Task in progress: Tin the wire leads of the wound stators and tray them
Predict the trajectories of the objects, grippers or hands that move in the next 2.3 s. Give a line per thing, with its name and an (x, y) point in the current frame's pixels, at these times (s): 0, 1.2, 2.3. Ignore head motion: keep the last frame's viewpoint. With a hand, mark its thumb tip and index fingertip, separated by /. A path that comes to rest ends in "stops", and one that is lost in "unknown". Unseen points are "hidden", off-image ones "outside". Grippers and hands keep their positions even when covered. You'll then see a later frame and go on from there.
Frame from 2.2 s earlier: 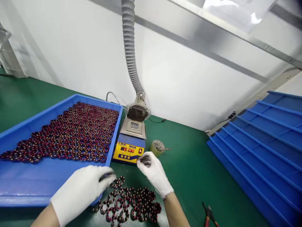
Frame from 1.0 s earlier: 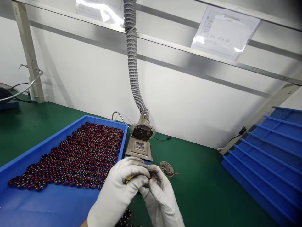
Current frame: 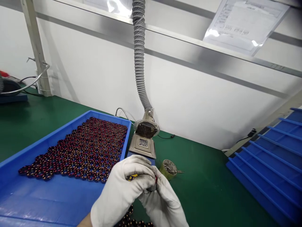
wire-wound ring stator: (153, 183) (152, 180) (146, 180)
left hand: (154, 178)/(154, 181) (145, 168)/(142, 162) (144, 165)/(144, 155)
right hand: (158, 181)/(153, 173) (149, 185)/(153, 191) (146, 183)/(148, 194)

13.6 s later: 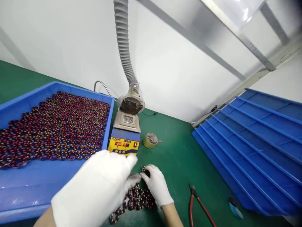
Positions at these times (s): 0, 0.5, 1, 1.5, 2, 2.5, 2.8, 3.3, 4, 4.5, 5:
wire-wound ring stator: (145, 171) (145, 144) (152, 151) (142, 141) (138, 141) (136, 143) (134, 142) (133, 145) (141, 142) (136, 146) (137, 148)
left hand: (135, 173)/(132, 168) (132, 145)/(144, 131) (144, 149)/(154, 142) (133, 140)/(143, 138) (122, 127)/(129, 130) (131, 135)/(137, 136) (132, 141)/(137, 136) (132, 137)/(137, 141) (139, 148)/(143, 135) (133, 147)/(134, 136) (131, 148)/(140, 146)
right hand: (144, 172)/(143, 173) (141, 147)/(150, 137) (161, 140)/(155, 146) (139, 147)/(140, 131) (144, 140)/(138, 133) (142, 142)/(140, 133) (140, 141)/(137, 134) (138, 141)/(138, 134) (149, 141)/(141, 134) (141, 142)/(138, 140) (142, 146)/(139, 141)

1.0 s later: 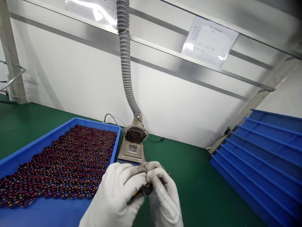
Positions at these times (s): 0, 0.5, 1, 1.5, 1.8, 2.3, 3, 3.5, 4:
wire-wound ring stator: (147, 188) (139, 176) (136, 176) (133, 178) (132, 177) (131, 181) (138, 178) (133, 182) (134, 184)
left hand: (141, 185)/(149, 178) (131, 175)/(140, 172) (120, 162)/(126, 165) (129, 169)/(134, 171) (130, 176)/(134, 171) (130, 172)/(134, 176) (138, 185)/(140, 170) (130, 182)/(131, 171) (128, 184)/(136, 182)
right hand: (156, 176)/(150, 182) (135, 183)/(138, 165) (140, 175)/(137, 167) (138, 177)/(138, 167) (137, 177)/(136, 168) (135, 176)/(136, 168) (144, 176)/(139, 168) (138, 177)/(135, 174) (140, 182)/(138, 176)

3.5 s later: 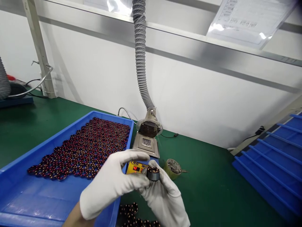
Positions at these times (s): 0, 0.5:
left hand: (150, 174)/(151, 163) (148, 175)/(156, 174)

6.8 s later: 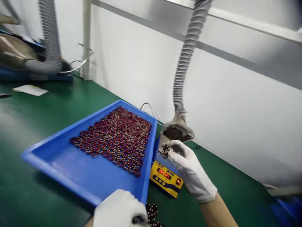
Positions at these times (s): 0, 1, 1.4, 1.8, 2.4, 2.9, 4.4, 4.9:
wire-wound ring stator: hidden outside (182, 223) outside outside (248, 212) (236, 205) (246, 219)
left hand: (146, 224)/(140, 224) outside (150, 225)/outside (230, 218)/(243, 197) (229, 214)/(246, 214) (219, 198)/(226, 195) (204, 186)/(206, 176) (221, 192)/(222, 197)
right hand: (165, 152)/(167, 147) (177, 203)/(170, 200) outside/(178, 226) outside/(251, 210) (270, 217)/(254, 218) (225, 201)/(210, 184) (234, 207)/(216, 188) (229, 213)/(215, 195)

